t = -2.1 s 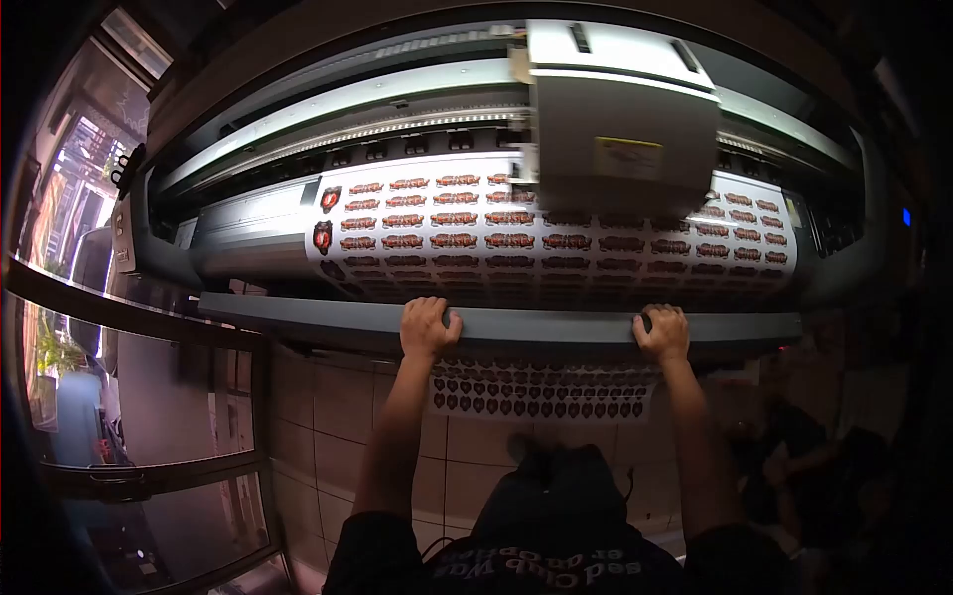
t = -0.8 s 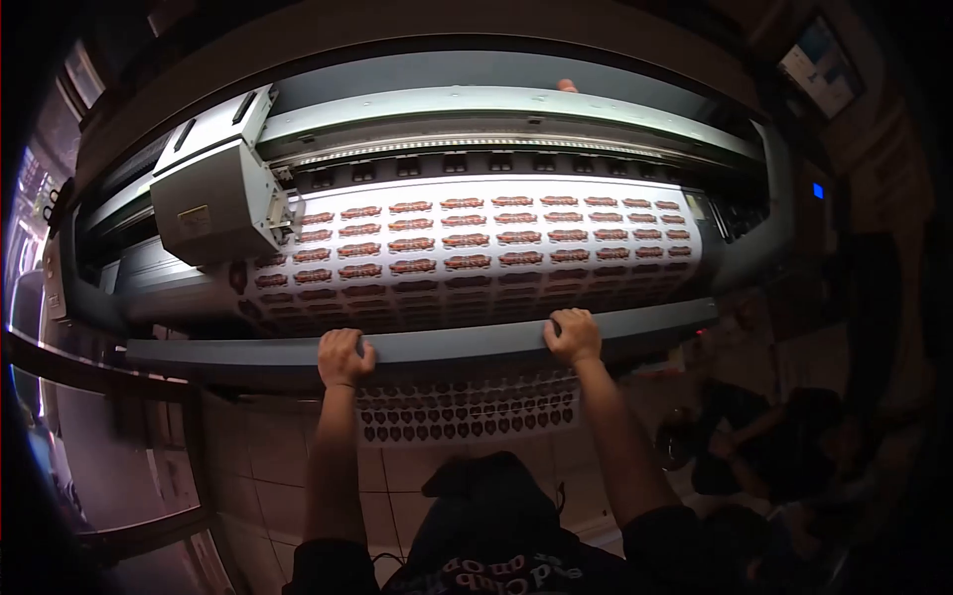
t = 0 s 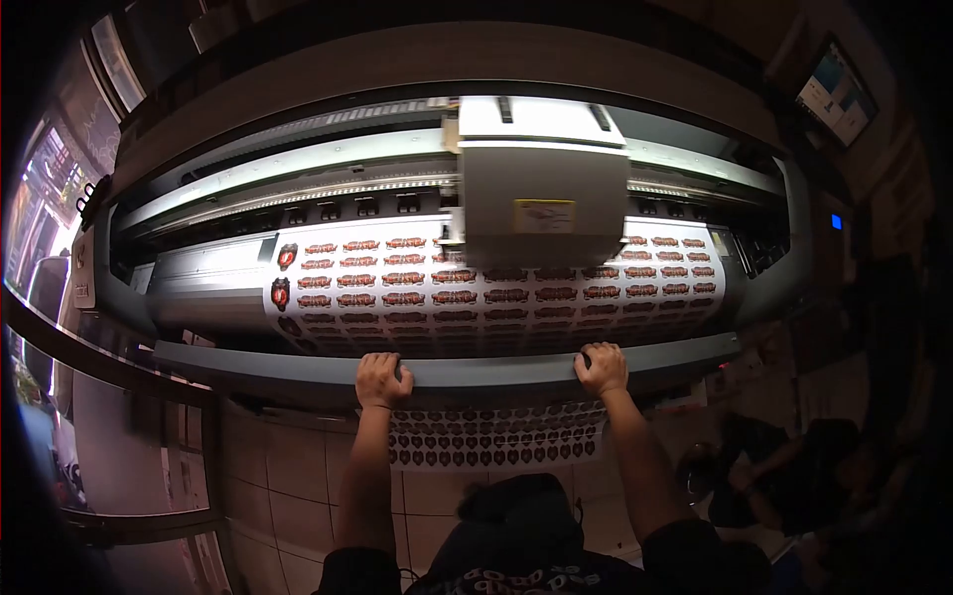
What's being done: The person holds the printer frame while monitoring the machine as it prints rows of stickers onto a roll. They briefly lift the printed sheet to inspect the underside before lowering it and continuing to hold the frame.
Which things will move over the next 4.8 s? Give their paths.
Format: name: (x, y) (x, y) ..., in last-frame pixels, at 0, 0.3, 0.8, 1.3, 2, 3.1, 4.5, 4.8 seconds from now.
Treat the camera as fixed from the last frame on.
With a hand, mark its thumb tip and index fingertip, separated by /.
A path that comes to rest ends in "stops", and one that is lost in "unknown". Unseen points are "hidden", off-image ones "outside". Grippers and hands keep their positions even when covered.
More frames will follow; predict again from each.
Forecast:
left hand: (403, 367)/(396, 357) (403, 367)/(397, 358) (402, 368)/(397, 356) (402, 367)/(398, 355) (403, 368)/(399, 355) (403, 365)/(398, 355) (486, 359)/(466, 360) (488, 362)/(465, 362)

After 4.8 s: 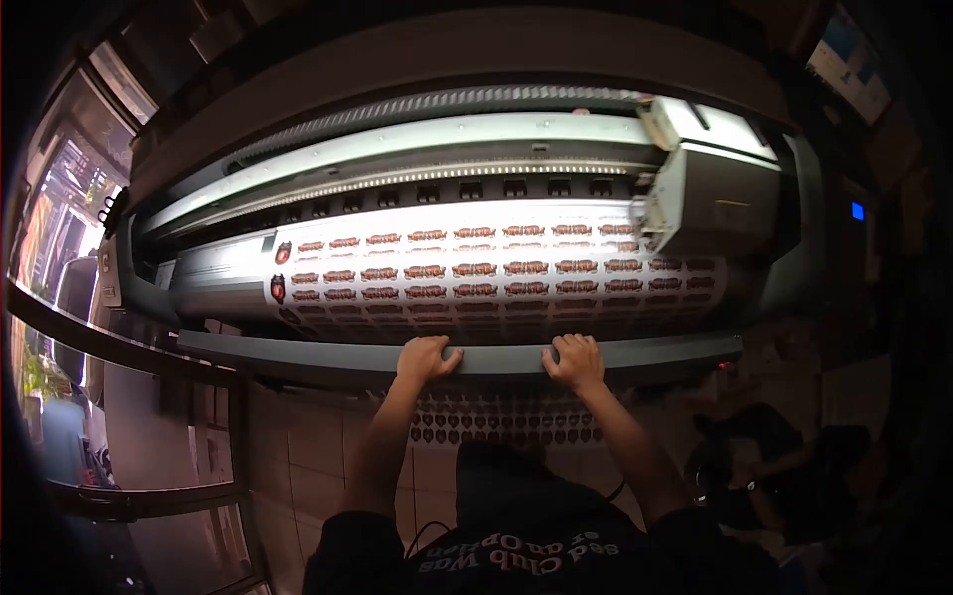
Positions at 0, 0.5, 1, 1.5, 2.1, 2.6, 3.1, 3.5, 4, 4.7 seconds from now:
left hand: (461, 351)/(443, 350) (459, 349)/(444, 346) (459, 348)/(444, 345) (459, 345)/(442, 339) (448, 347)/(438, 351) (439, 345)/(432, 350) (440, 348)/(435, 349) (441, 344)/(436, 346) (448, 344)/(441, 347) (333, 347)/(325, 343)
right hand: (546, 352)/(558, 348) (546, 350)/(558, 348) (547, 349)/(560, 348) (546, 349)/(558, 343) (546, 351)/(551, 343) (547, 351)/(551, 344) (547, 351)/(553, 342) (545, 347)/(555, 341) (551, 345)/(560, 341) (474, 345)/(488, 348)

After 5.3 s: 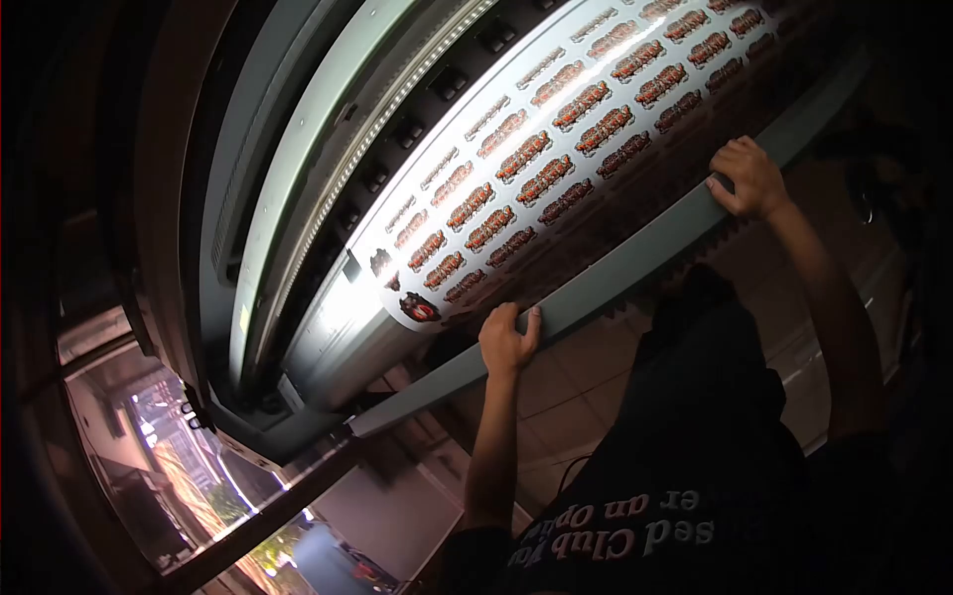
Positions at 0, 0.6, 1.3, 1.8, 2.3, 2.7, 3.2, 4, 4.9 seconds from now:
left hand: (534, 309)/(523, 309) (536, 307)/(521, 313) (534, 307)/(524, 308) (534, 306)/(523, 306) (534, 306)/(516, 309) (535, 306)/(522, 307) (533, 306)/(521, 308) (532, 307)/(519, 306) (628, 241)/(599, 247)

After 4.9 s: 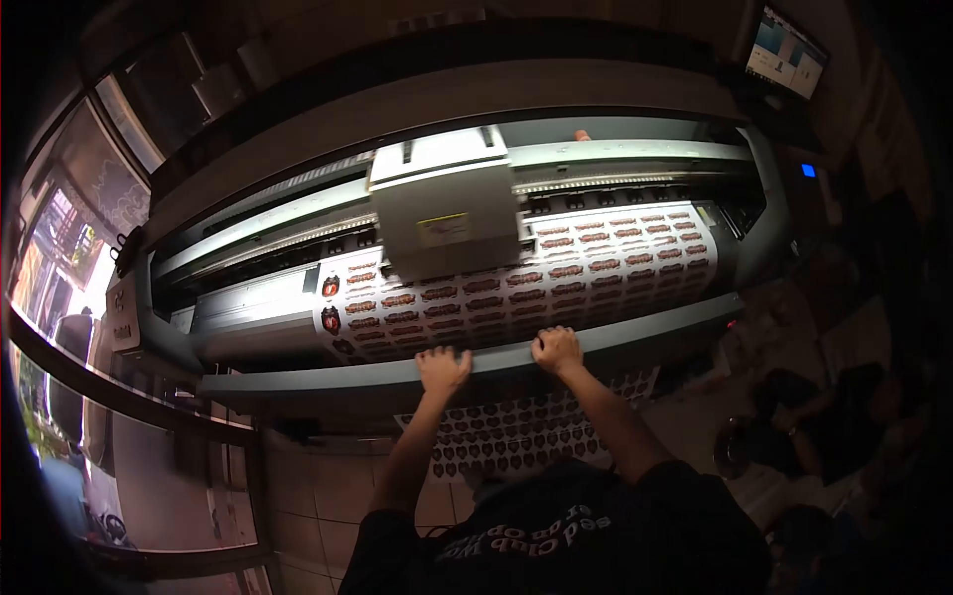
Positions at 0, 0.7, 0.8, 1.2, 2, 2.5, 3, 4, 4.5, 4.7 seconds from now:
left hand: (465, 352)/(449, 352) (497, 349)/(476, 350) (494, 348)/(476, 351) (489, 348)/(477, 352) stops
right hand: (537, 340)/(542, 339) (556, 340)/(573, 335) stops

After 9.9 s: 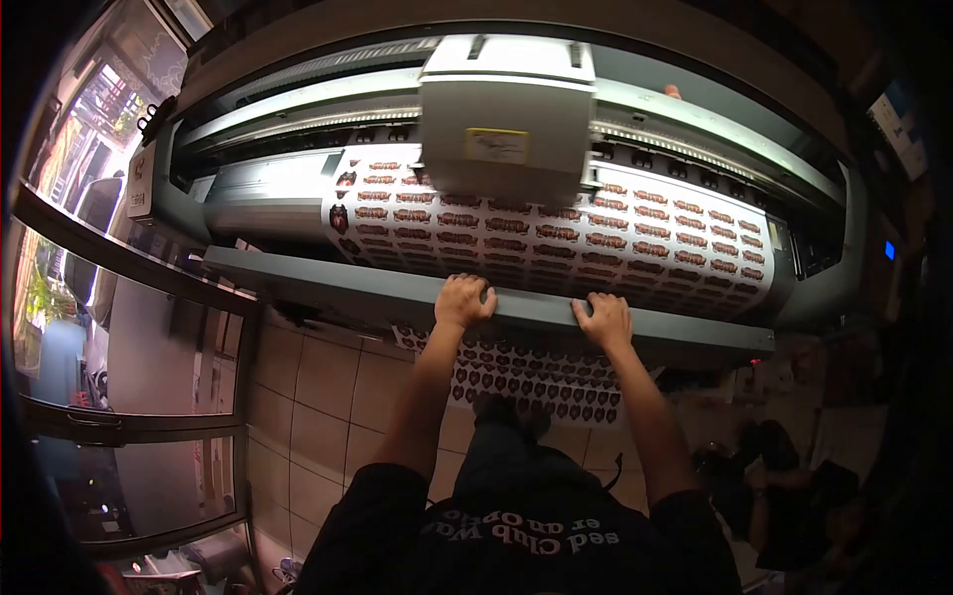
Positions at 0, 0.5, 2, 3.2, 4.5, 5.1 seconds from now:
right hand: (575, 301)/(591, 303) (552, 300)/(563, 299) stops

